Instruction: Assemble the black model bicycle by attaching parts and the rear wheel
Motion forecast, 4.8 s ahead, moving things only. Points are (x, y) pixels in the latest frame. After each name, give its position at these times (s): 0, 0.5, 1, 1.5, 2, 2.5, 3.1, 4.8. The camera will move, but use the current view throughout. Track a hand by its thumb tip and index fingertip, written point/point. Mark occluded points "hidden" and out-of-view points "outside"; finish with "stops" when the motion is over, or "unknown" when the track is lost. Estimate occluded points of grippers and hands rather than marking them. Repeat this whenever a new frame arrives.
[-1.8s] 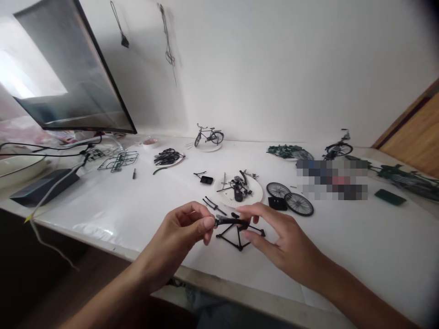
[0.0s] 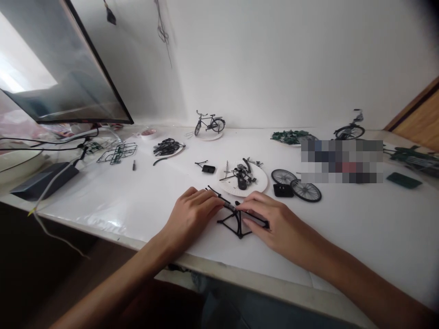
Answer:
right hand: (246, 219)/(236, 212) (246, 220)/(236, 212) (247, 220)/(232, 215) (245, 232)/(234, 232) (251, 234)/(240, 236) (251, 233)/(239, 232) (245, 234)/(234, 203) unknown

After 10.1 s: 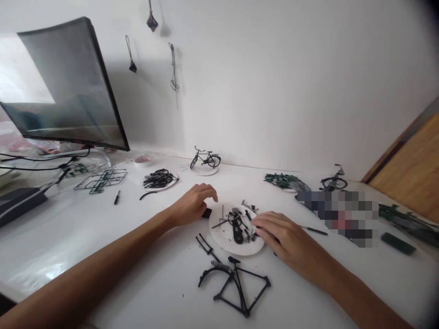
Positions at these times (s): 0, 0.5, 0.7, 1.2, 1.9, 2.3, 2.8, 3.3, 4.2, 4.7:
thin black V-shaped bicycle part: hidden hidden hidden hidden hidden hidden hidden (194, 203) (222, 212) (220, 208)
left hand: (200, 204)/(213, 205) (197, 208)/(200, 211) (195, 206)/(197, 206) (191, 205)/(194, 205) (216, 212)/(224, 216) (220, 215)/(224, 216) (199, 214)/(202, 213) (187, 202)/(194, 202) (221, 217)/(228, 217) (217, 214)/(219, 211)
right hand: (259, 230)/(249, 224) (265, 221)/(257, 213) (269, 218)/(260, 211) (275, 221)/(270, 218) (274, 220)/(271, 220) (262, 222)/(255, 220) (258, 226)/(248, 220) (266, 219)/(258, 216) (265, 219)/(256, 216) (266, 220)/(261, 224)

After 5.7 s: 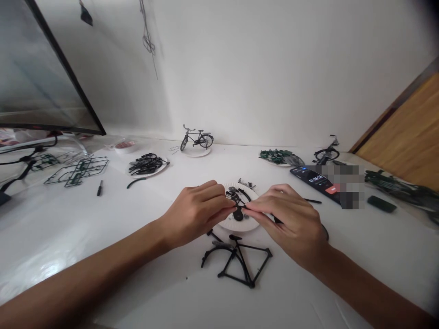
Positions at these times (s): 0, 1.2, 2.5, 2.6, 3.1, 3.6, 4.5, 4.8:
thin black V-shaped bicycle part: (239, 207) (239, 207) (225, 189) (224, 189) (225, 190) (225, 186) (233, 187) (240, 198)
left hand: (232, 210)/(234, 209) (227, 205)/(231, 208) (220, 189)/(225, 188) (220, 189)/(224, 189) (220, 190)/(224, 188) (219, 187)/(226, 185) (229, 191)/(227, 189) (236, 202)/(236, 196)
right hand: (249, 211)/(252, 213) (245, 209)/(245, 214) (243, 203)/(233, 196) (245, 201)/(234, 194) (250, 197)/(236, 187) (254, 195)/(241, 179) (250, 206)/(240, 187) (248, 203)/(244, 204)

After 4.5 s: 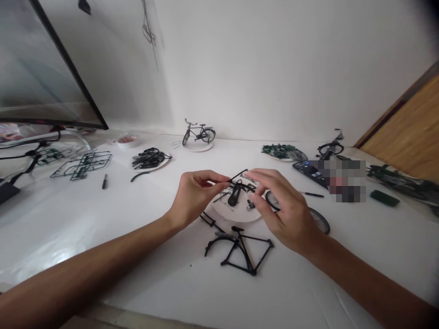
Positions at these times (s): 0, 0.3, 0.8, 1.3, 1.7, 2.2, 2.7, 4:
thin black V-shaped bicycle part: (236, 179) (243, 190) (238, 190) (239, 194) (219, 162) (228, 175) (233, 228) hidden
slim black screwdriver: (312, 194) (312, 194) (312, 194) (312, 194) (310, 193) (308, 193) (327, 177) (270, 255)
left hand: (232, 183)/(230, 182) (239, 194)/(239, 189) (245, 207)/(250, 184) (238, 209)/(222, 216) (211, 173)/(210, 181) (218, 185)/(212, 195) (219, 253)/(210, 270) (214, 261)/(220, 260)
right hand: (253, 198)/(243, 179) (250, 195)/(246, 196) (250, 206)/(240, 206) (255, 203)/(246, 204) (269, 183)/(264, 185) (319, 194)/(317, 196) (309, 180)/(311, 180) (265, 242)/(270, 258)

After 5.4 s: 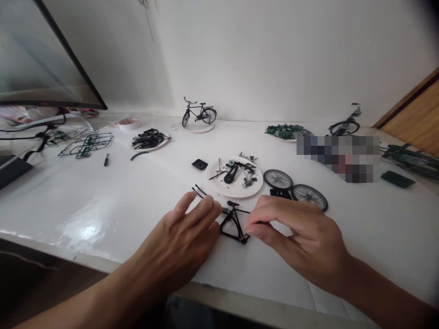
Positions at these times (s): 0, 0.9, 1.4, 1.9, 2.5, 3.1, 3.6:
thin black V-shaped bicycle part: (232, 235) (230, 223) (235, 210) (238, 215) (233, 217) (235, 225) (237, 227)
slim black screwdriver: hidden hidden hidden hidden (278, 197) (260, 210) (256, 222)
left hand: (210, 229)/(211, 229) (211, 222)/(212, 228) (267, 238)/(237, 176) (226, 222)/(247, 228) (211, 227)/(214, 236) (206, 226)/(213, 236) (207, 227)/(213, 235)
right hand: (247, 224)/(250, 233) (245, 225)/(247, 230) (256, 229)/(257, 239) (247, 227)/(249, 233) (261, 206)/(248, 199) (269, 202)/(254, 196) (262, 206)/(255, 219)

